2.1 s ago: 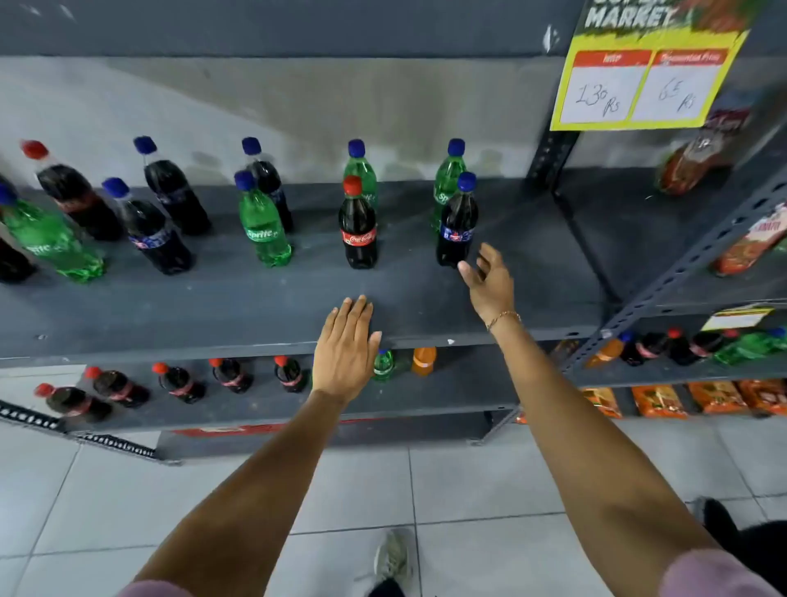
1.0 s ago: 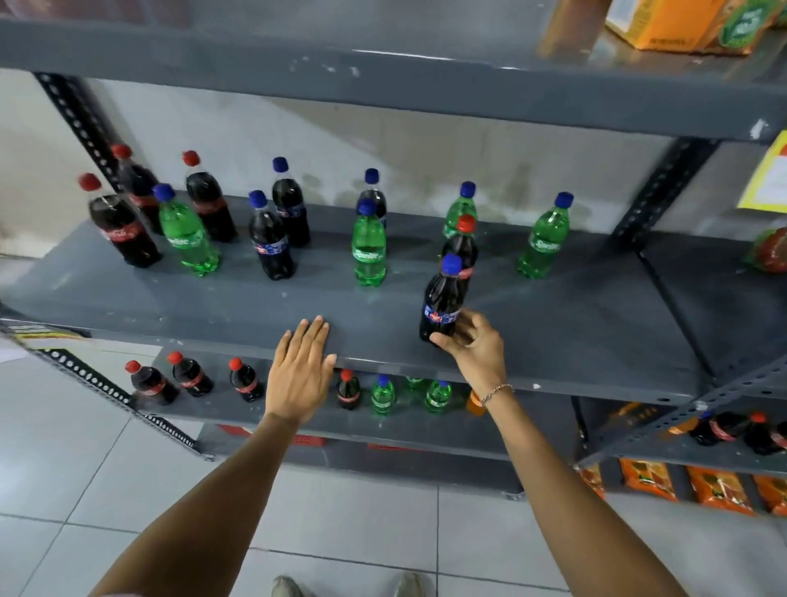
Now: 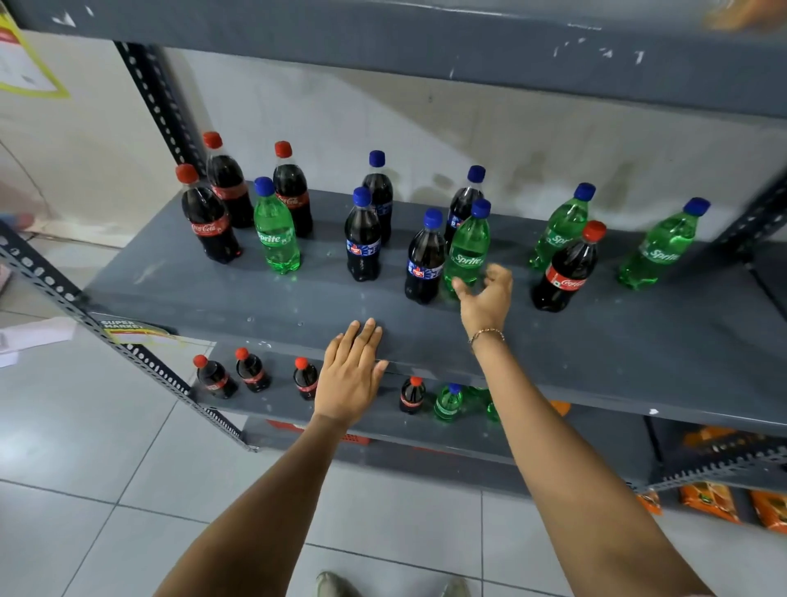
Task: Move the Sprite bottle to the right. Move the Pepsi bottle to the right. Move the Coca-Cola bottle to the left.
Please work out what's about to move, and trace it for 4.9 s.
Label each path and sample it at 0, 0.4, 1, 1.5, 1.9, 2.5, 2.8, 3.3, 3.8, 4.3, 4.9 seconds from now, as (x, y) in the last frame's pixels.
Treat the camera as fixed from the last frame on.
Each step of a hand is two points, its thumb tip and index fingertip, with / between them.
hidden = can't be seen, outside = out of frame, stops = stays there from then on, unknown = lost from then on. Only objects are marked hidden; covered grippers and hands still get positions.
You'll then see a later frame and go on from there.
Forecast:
Pepsi bottle with blue cap: (425, 260) (425, 260) (425, 260) (425, 260) (425, 260) (425, 260) (430, 261) (466, 252) stops
green Sprite bottle: (467, 252) (475, 265) (634, 332) (669, 289) stops
Coca-Cola bottle with red cap: (567, 271) (567, 271) (567, 271) (567, 271) (567, 271) (567, 271) (567, 271) (567, 271) (567, 271) (561, 271) (339, 291)
left hand: (381, 352)/(372, 333) (381, 355)/(372, 333) (522, 375)/(494, 351) (521, 375)/(493, 350) (459, 374)/(437, 346) (385, 354)/(370, 330) (385, 353)/(369, 331) (384, 353)/(369, 330) (429, 361)/(418, 339) (415, 364)/(398, 338) (231, 325)/(214, 305)
right hand: (451, 282)/(479, 269) (460, 294)/(484, 272) (615, 358)/(652, 342) (653, 321)/(685, 305) (647, 356)/(653, 344) (420, 302)/(444, 282) (426, 298)/(441, 277) (462, 286)/(471, 266) (552, 319)/(572, 315) (556, 304)/(573, 277) (339, 329)/(356, 296)

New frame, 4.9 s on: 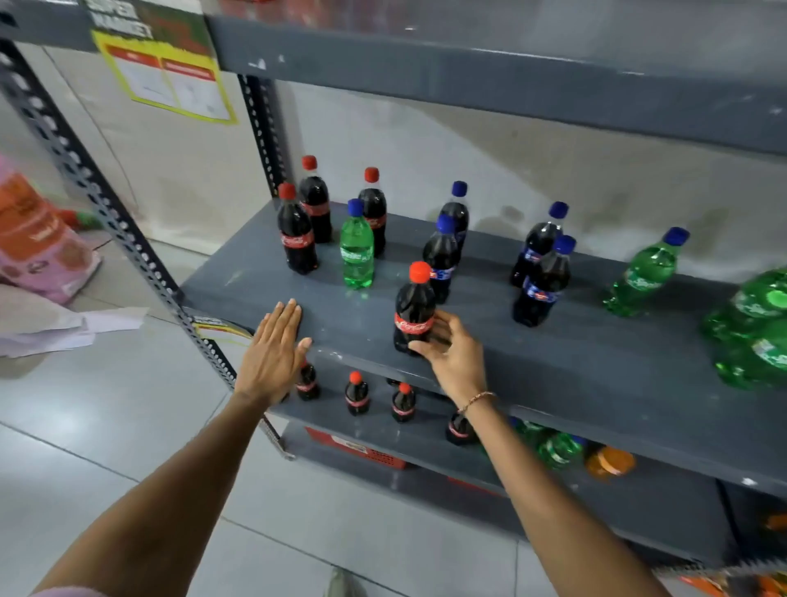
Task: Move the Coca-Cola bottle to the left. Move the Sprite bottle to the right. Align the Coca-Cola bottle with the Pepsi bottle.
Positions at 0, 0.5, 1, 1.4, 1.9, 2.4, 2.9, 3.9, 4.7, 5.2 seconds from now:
Coca-Cola bottle with red cap: (414, 311) (314, 271) (313, 272) (313, 272) (313, 272) (313, 272) (313, 272) (313, 271) (358, 246) (356, 248)
green Sprite bottle: (357, 247) (357, 247) (354, 252) (390, 286) (538, 337) (659, 324) (651, 314) stops
left hand: (309, 333)/(292, 312) (295, 331)/(290, 311) (292, 332)/(290, 310) (316, 346)/(313, 326) (467, 385)/(443, 358) (514, 394)/(485, 369) (485, 388)/(461, 359) (305, 335)/(295, 311) (303, 274)/(273, 257) (307, 261)/(286, 245)
right hand: (411, 349)/(428, 319) (315, 302)/(336, 279) (347, 277)/(367, 251) (380, 311)/(403, 282) (535, 366)/(554, 334) (648, 354)/(665, 323) (651, 379)/(648, 368) (305, 307)/(326, 281) (347, 281)/(370, 256) (346, 281)/(368, 263)

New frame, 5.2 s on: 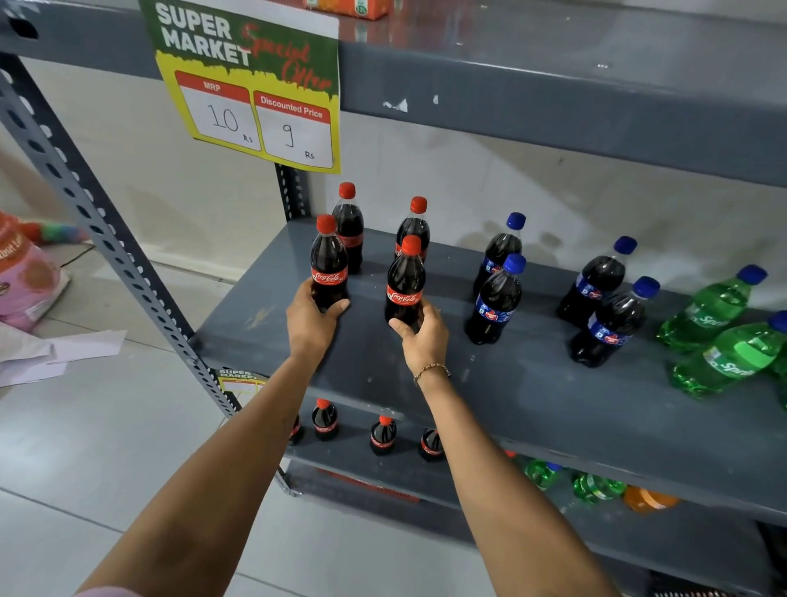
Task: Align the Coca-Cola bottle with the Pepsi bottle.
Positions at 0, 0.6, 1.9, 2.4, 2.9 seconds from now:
left hand: (346, 300)/(319, 280) (344, 309)/(305, 294) (495, 358)/(464, 324) (501, 341)/(474, 316) (601, 368)/(553, 336)
right hand: (392, 322)/(413, 300) (394, 329)/(420, 312) (577, 368)/(610, 365) (581, 359)/(604, 344) (691, 397)/(734, 389)

